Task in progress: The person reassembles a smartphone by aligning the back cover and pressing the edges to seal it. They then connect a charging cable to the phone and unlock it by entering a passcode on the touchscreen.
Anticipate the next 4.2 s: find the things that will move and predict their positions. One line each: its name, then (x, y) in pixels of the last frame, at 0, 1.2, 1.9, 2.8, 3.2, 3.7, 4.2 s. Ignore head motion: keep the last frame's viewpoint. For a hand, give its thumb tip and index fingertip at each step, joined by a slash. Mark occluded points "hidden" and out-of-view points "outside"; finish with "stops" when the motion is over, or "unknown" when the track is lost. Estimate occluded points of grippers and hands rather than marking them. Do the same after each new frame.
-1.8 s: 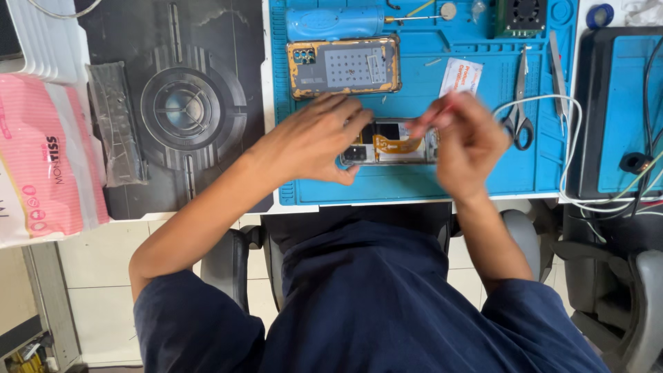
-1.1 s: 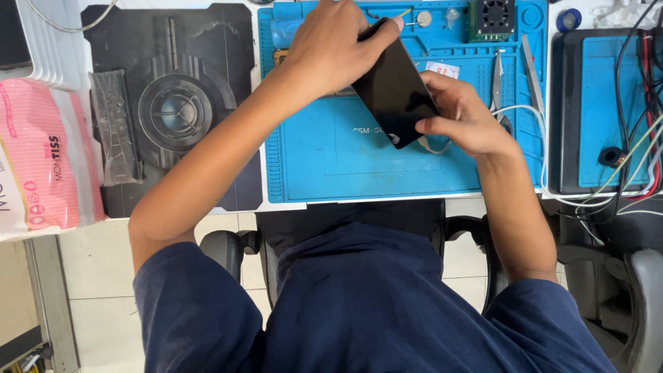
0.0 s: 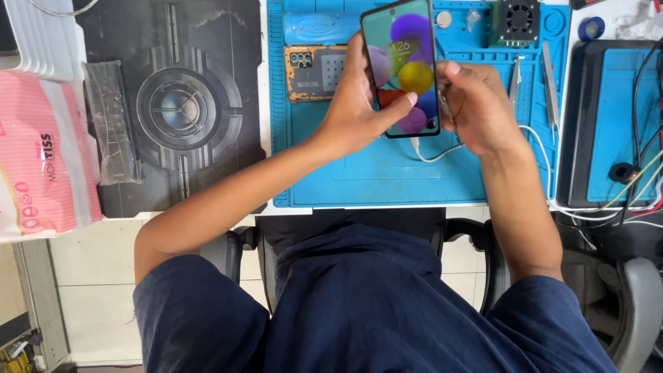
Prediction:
black smartphone: (401, 68) (453, 52) (456, 59) (471, 60) (462, 63) (458, 64) (454, 68)
white charging cable: (530, 131) (532, 143) (529, 141) (539, 158) (535, 153) (534, 151) (532, 149)
left hand: (413, 99)/(386, 32) (410, 99)/(405, 95) (410, 100)/(413, 94) (412, 109)/(394, 106) (404, 95)/(403, 92) (407, 104)/(399, 109) (404, 99)/(383, 123)
right hand: (456, 66)/(429, 77) (491, 50)/(464, 46) (474, 70)/(466, 35) (473, 86)/(476, 25) (502, 57)/(474, 27) (460, 91)/(473, 33) (458, 90)/(472, 32)

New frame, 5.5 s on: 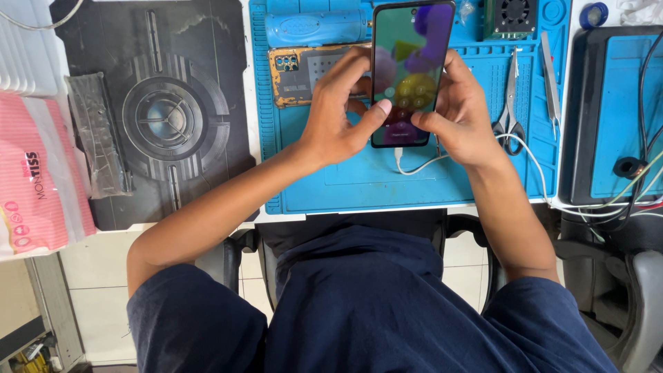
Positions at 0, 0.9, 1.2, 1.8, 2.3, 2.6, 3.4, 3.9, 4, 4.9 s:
black smartphone: (409, 75) (410, 70) (399, 73) (402, 73) (402, 73) (399, 74) (390, 76) stops
left hand: (386, 103)/(388, 67) (394, 124)/(372, 45) (395, 108)/(371, 48) (389, 114)/(371, 42) (387, 111)/(372, 44) (384, 100)/(377, 51) (389, 93)/(375, 58) (382, 99)/(376, 54) (381, 100)/(376, 53) (380, 107)/(373, 50)
right hand: (417, 120)/(418, 62) (420, 107)/(420, 61) (414, 124)/(410, 64) (420, 126)/(410, 62) (421, 126)/(410, 63) (413, 122)/(410, 63) (404, 127)/(401, 68) (409, 122)/(405, 66) (411, 121)/(407, 64) (409, 128)/(403, 62)

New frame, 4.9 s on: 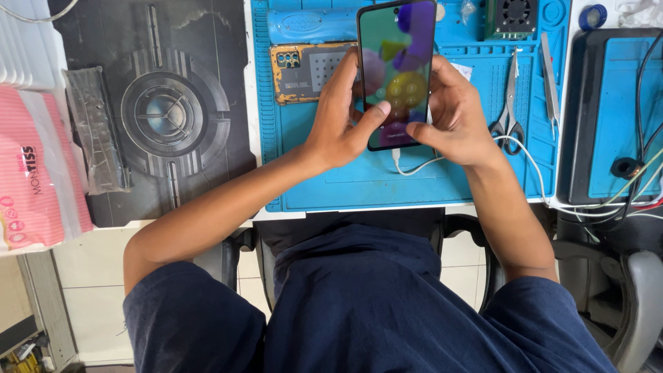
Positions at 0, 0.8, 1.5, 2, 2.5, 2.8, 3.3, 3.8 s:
black smartphone: (396, 75) (397, 75) (399, 74) (393, 75) (395, 75) (403, 69) (411, 67) (396, 91)
white charging cable: (521, 145) (520, 145) (520, 145) (520, 146) (521, 148) (520, 148) (526, 159) (494, 177)
left hand: (383, 107)/(377, 49) (385, 102)/(379, 47) (391, 116)/(375, 51) (395, 109)/(373, 48) (387, 112)/(367, 45) (391, 106)/(374, 44) (439, 146)/(372, 51) (435, 171)/(353, 75)
right hand: (412, 129)/(407, 61) (413, 106)/(410, 66) (415, 117)/(409, 63) (414, 123)/(407, 64) (415, 129)/(407, 58) (424, 119)/(417, 62) (436, 93)/(425, 50) (449, 86)/(428, 89)

